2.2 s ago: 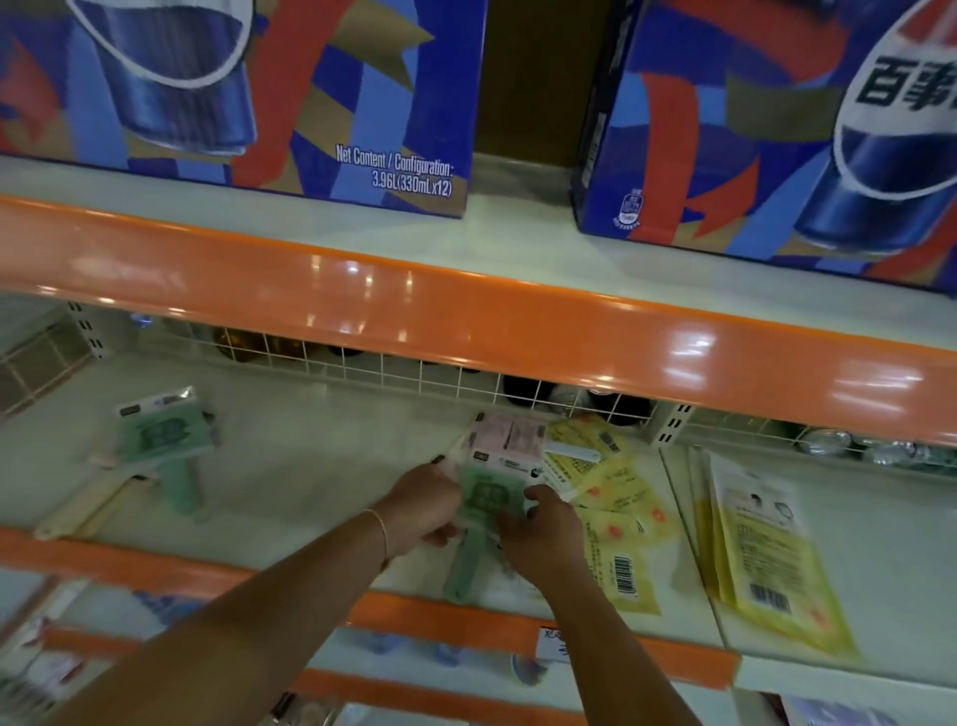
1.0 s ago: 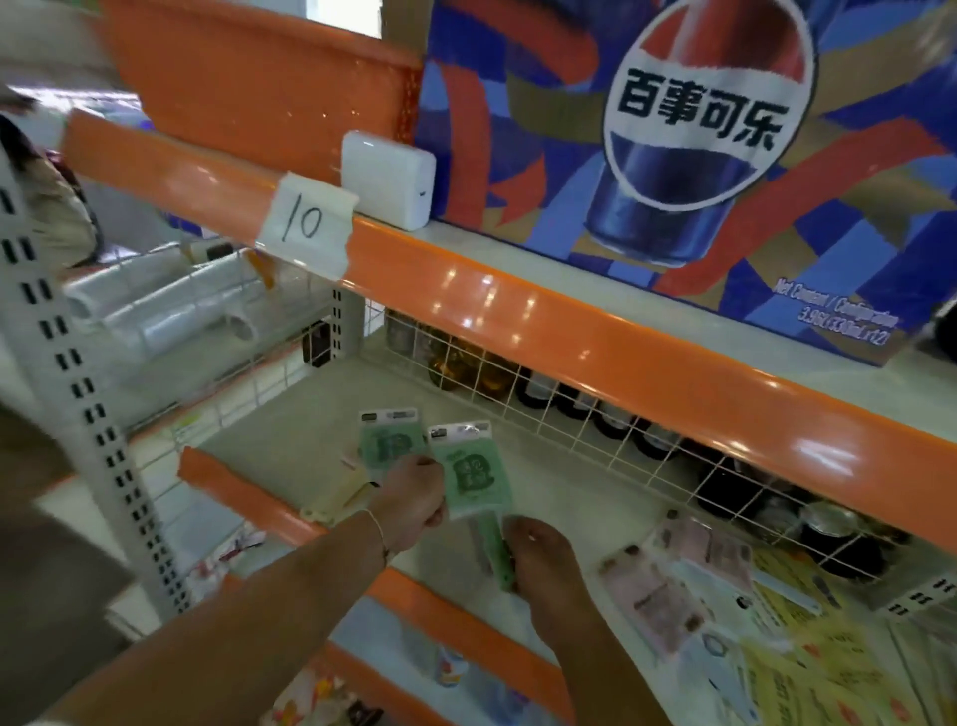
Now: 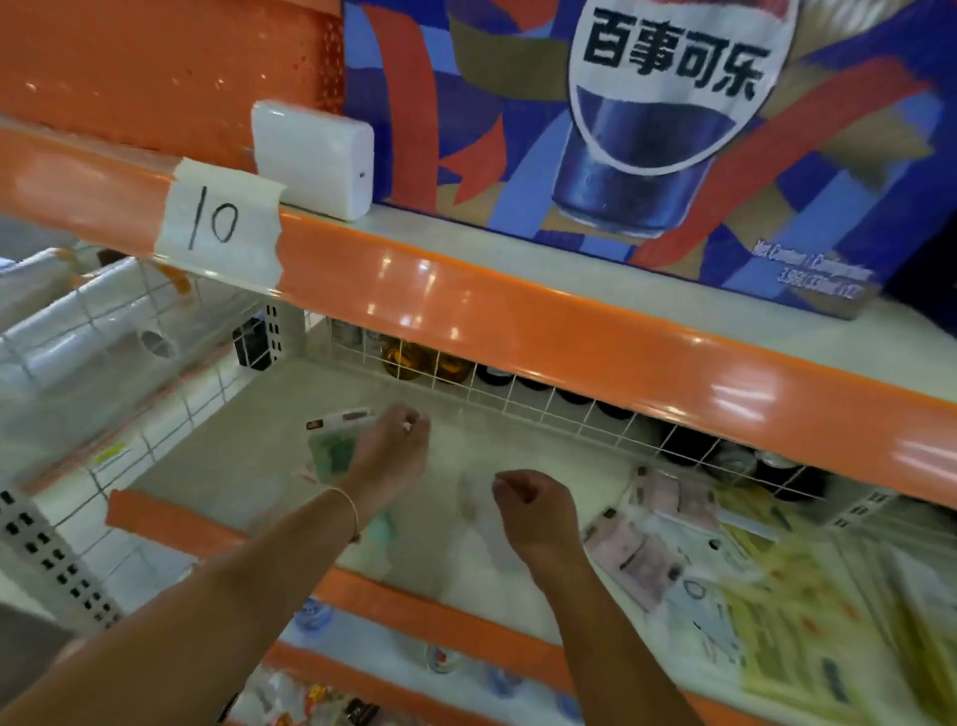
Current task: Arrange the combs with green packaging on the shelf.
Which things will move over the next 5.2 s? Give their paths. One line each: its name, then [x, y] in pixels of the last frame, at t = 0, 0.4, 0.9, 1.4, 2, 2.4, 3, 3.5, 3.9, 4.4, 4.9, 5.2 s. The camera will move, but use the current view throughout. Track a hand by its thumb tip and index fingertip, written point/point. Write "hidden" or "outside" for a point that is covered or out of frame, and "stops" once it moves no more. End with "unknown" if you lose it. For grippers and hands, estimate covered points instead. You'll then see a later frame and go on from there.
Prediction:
blue comb in pink-backed packaging: [634, 558] [634, 558] [677, 572] [655, 564] [515, 485] [398, 443] [353, 443] [331, 444] stops
blue comb in pink-backed packaging: [680, 498] [680, 498] [680, 498] [680, 498] [680, 498] [680, 498] [680, 498] [680, 498] [680, 498] [680, 500] [702, 521] [666, 510]
left hand: [424, 413]/[428, 427] [581, 481]/[573, 508] [622, 552]/[615, 572] [613, 561]/[606, 580] [497, 480]/[502, 503] [361, 452]/[381, 464] [294, 442]/[301, 429] [427, 439]/[439, 450] [601, 489]/[614, 500] [683, 525]/[671, 511] [662, 536]/[661, 536] [624, 527]/[627, 540]
right hand: [495, 481]/[489, 480] [636, 536]/[638, 524] [692, 602]/[694, 610] [674, 594]/[678, 588] [536, 526]/[538, 522] [423, 480]/[424, 467] [355, 474]/[371, 463] [493, 488]/[503, 470] [692, 517]/[694, 504] [739, 538]/[732, 517] [719, 561]/[753, 574] [679, 551]/[706, 573]

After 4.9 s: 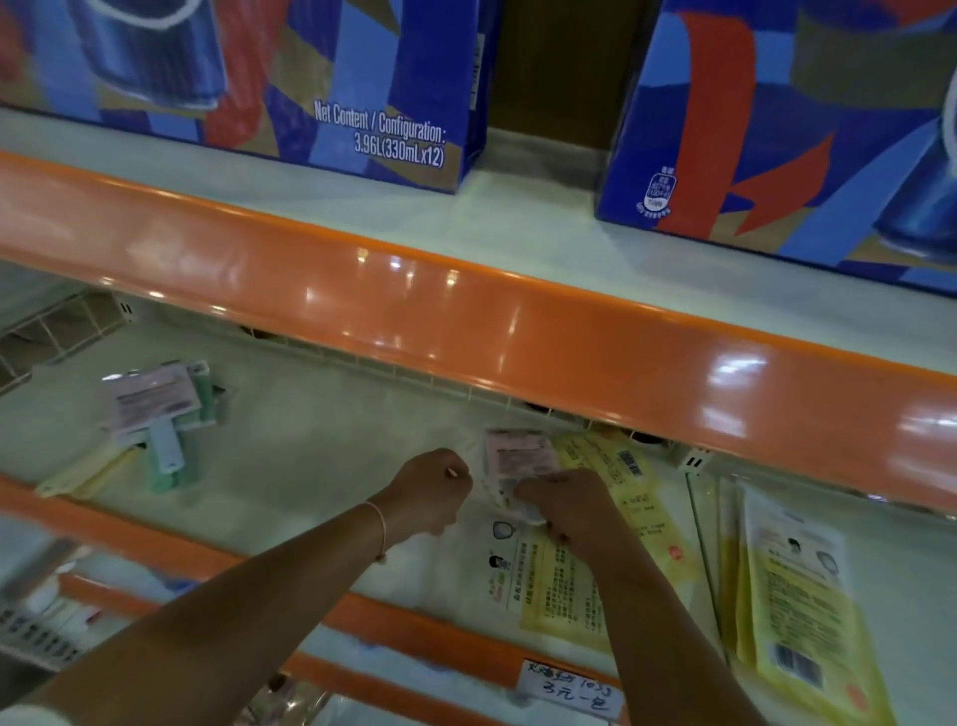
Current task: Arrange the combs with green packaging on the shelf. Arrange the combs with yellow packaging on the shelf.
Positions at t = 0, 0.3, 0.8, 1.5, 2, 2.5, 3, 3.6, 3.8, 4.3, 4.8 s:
blue comb in pink-backed packaging: [522, 460] [485, 451] [348, 434] [191, 390] [180, 390] stops
yellow and white comb packet: [556, 587] [556, 587] [556, 587] [556, 587] [556, 587] [556, 587] [556, 587] [556, 587] [556, 587] [573, 587] [769, 561]
left hand: [464, 474]/[470, 476] [420, 466]/[428, 479] [257, 453]/[264, 466] [78, 410]/[94, 407] [161, 387]/[168, 396] [368, 417]/[380, 409] [514, 505]/[520, 492] [520, 552]/[514, 544] [516, 554]/[510, 548] [548, 566]/[551, 498] [659, 545]/[614, 479]
right hand: [519, 497]/[542, 506] [468, 487]/[493, 507] [322, 477]/[334, 498] [153, 413]/[136, 427] [221, 416]/[214, 422] [426, 456]/[420, 458] [560, 542]/[567, 526] [553, 570]/[617, 537] [548, 574]/[619, 540] [594, 570]/[601, 539] [797, 573]/[794, 569]

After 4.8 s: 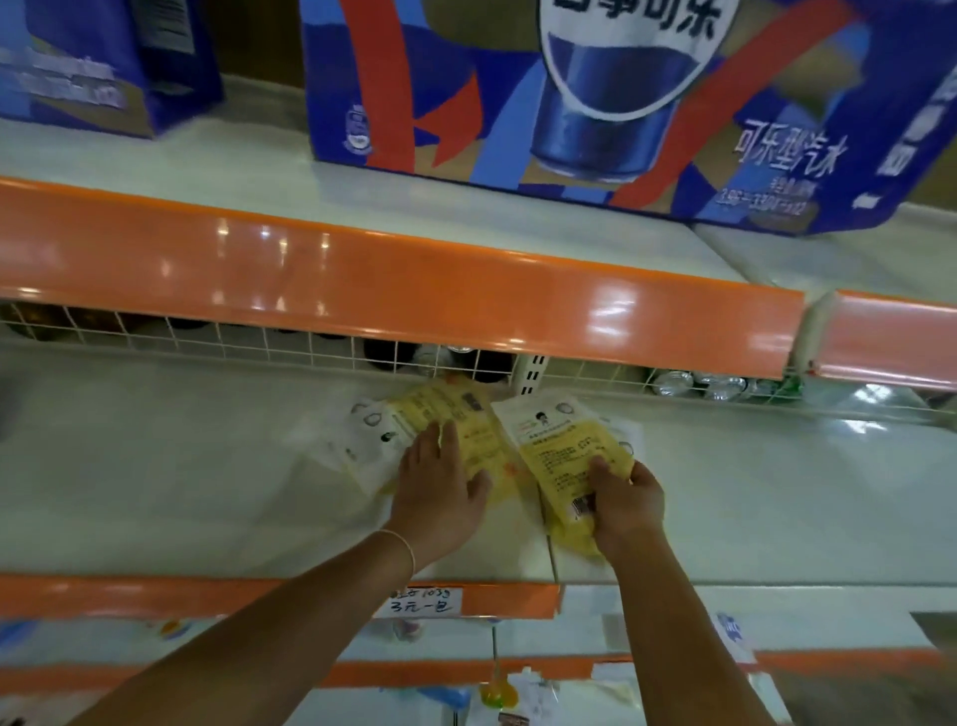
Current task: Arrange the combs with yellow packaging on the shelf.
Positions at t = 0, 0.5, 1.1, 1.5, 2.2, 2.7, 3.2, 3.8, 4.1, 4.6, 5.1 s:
yellow and white comb packet: [564, 454] [626, 467] [613, 460] [575, 453] stops
yellow and white comb packet: [407, 424] [407, 424] [407, 424] [407, 428] [360, 461] [477, 451] [617, 464] [609, 456] [611, 464] stops
yellow and white comb packet: [481, 467] [481, 467] [481, 467] [481, 467] [481, 467] [481, 467] [481, 467] [481, 467] [364, 507] [293, 494] [297, 470]
left hand: [484, 463]/[445, 416] [525, 490]/[503, 443] [451, 456]/[425, 411] [401, 480]/[379, 457] [327, 463]/[321, 469] [406, 448]/[403, 471] [506, 474]/[505, 488] [446, 472]/[453, 477] [360, 455]/[358, 440] [281, 476]/[289, 475] [285, 474]/[293, 452]
right hand: [593, 460]/[591, 458] [655, 482]/[650, 475] [587, 465]/[604, 432] [468, 471]/[471, 451] [378, 462]/[408, 448] [492, 472]/[497, 459] [635, 474]/[640, 463] [581, 462]/[594, 440] [470, 460]/[481, 434] [317, 523]/[349, 448] [329, 469]/[365, 478]

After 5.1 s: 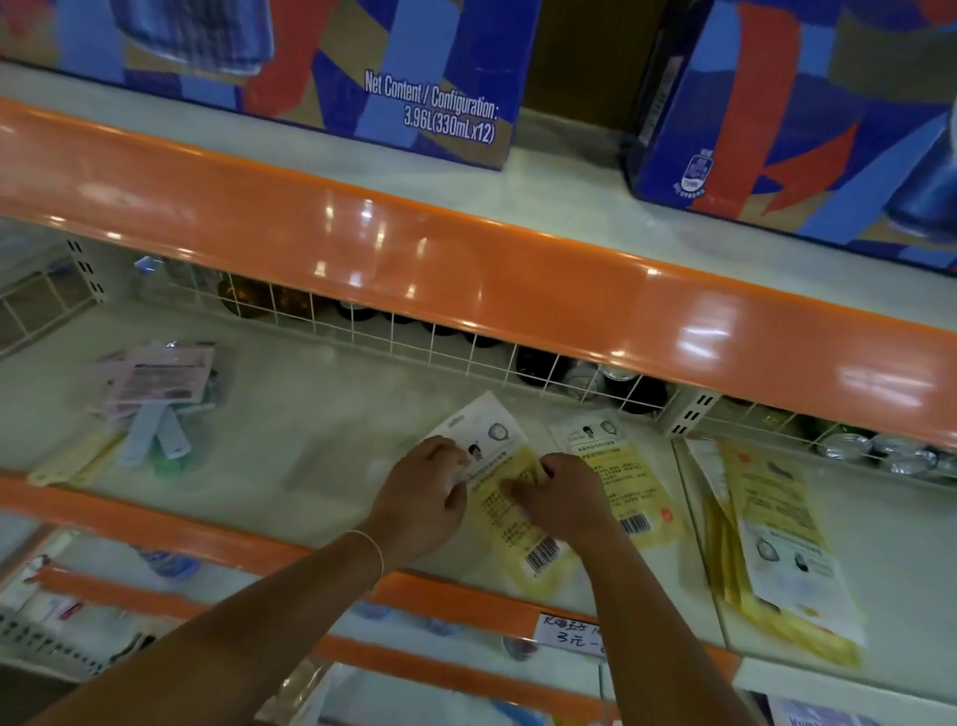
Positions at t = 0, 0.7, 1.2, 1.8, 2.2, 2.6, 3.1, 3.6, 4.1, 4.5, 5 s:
yellow and white comb packet: [505, 486] [582, 521] [744, 546] [784, 546] [800, 550] [799, 547] [799, 547] [799, 547] [799, 547] hidden hidden
yellow and white comb packet: [618, 479] [618, 479] [618, 479] [635, 481] [623, 485] [606, 491] [587, 496] [578, 515] [680, 536] [783, 554] [760, 543]
left hand: [463, 481]/[467, 459] [546, 456]/[558, 478] [663, 481]/[668, 509] [681, 505]/[609, 502] [664, 521]/[594, 496] [641, 543]/[577, 506] [549, 521]/[547, 504] [544, 461]/[538, 495] [663, 504]/[657, 505] [754, 509]/[761, 531] [751, 527]/[744, 512]
right hand: [502, 483]/[537, 498] [611, 502]/[592, 504] [775, 529]/[767, 536] [851, 540]/[856, 530] [849, 530]/[840, 516] [649, 520]/[665, 492] [574, 523]/[610, 502] [592, 537]/[623, 475] [719, 544]/[716, 532] [848, 555]/[848, 538] [819, 546]/[837, 518]

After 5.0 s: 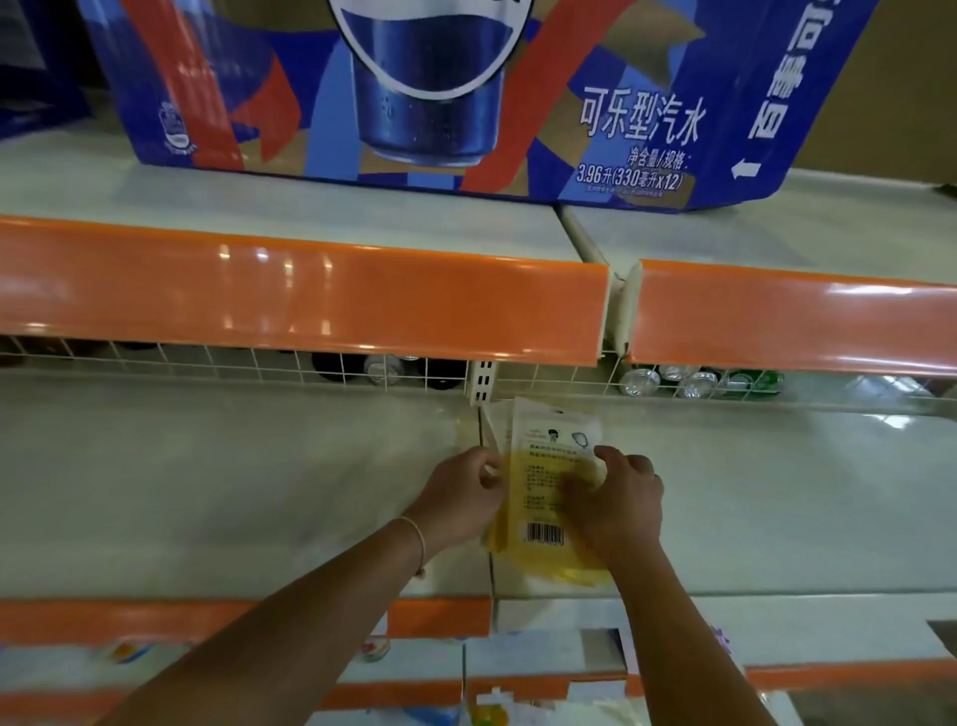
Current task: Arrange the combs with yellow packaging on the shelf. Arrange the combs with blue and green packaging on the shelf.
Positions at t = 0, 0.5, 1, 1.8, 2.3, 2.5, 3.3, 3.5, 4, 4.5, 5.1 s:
yellow and white comb packet: [555, 488] [569, 473] [569, 473] hidden hidden hidden hidden hidden hidden hidden hidden
left hand: [503, 474]/[505, 461] [339, 466]/[346, 445] outside outside outside outside outside outside outside outside outside
right hand: [573, 477]/[595, 449] [415, 469]/[434, 430] [70, 520]/[109, 456] outside outside outside outside outside outside outside outside

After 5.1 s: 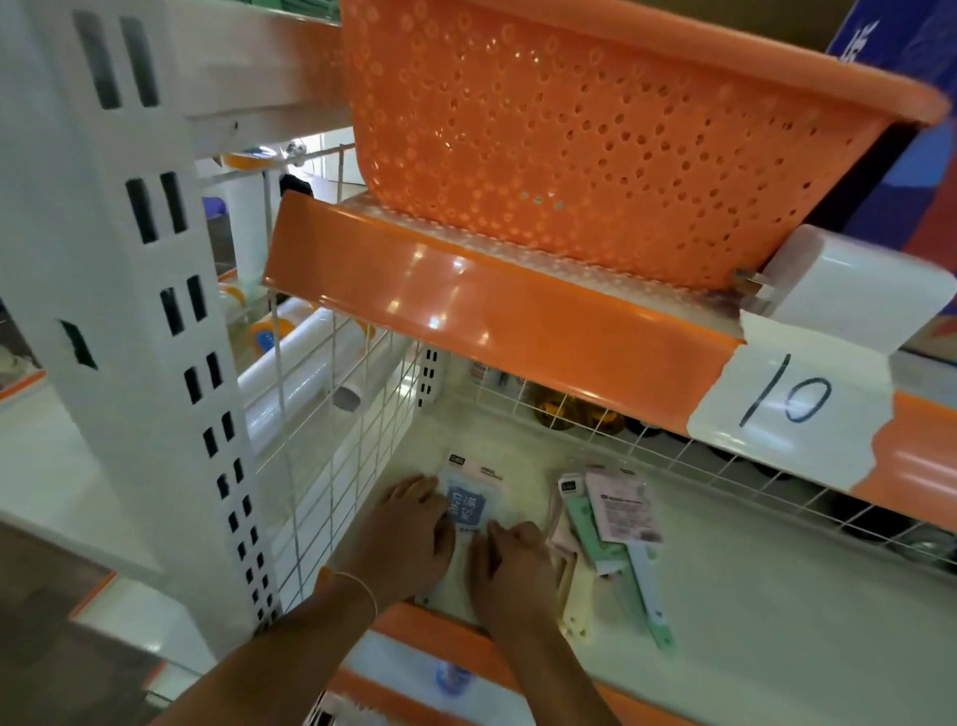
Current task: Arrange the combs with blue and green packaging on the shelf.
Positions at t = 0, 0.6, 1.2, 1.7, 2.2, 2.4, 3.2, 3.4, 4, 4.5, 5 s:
blue comb in pink-backed packaging: [624, 507] [615, 503] [588, 490] [524, 497] [474, 503] [465, 508] stops
left hand: [450, 521]/[450, 507] [453, 517]/[444, 502] [460, 523]/[449, 504] [447, 499]/[447, 487] [429, 491]/[429, 499] [431, 494]/[432, 499] [434, 490]/[426, 503] [431, 496]/[425, 512] [422, 498]/[417, 511] [420, 499]/[417, 518] [431, 488]/[419, 482]
right hand: [480, 541]/[483, 535] [610, 533]/[635, 521] [559, 521]/[608, 494] [553, 510]/[517, 493] [491, 517]/[491, 534] [473, 528]/[487, 555] [470, 537]/[484, 544] [472, 536]/[486, 559] [476, 540]/[492, 516] [473, 540]/[490, 521] [537, 534]/[613, 493]

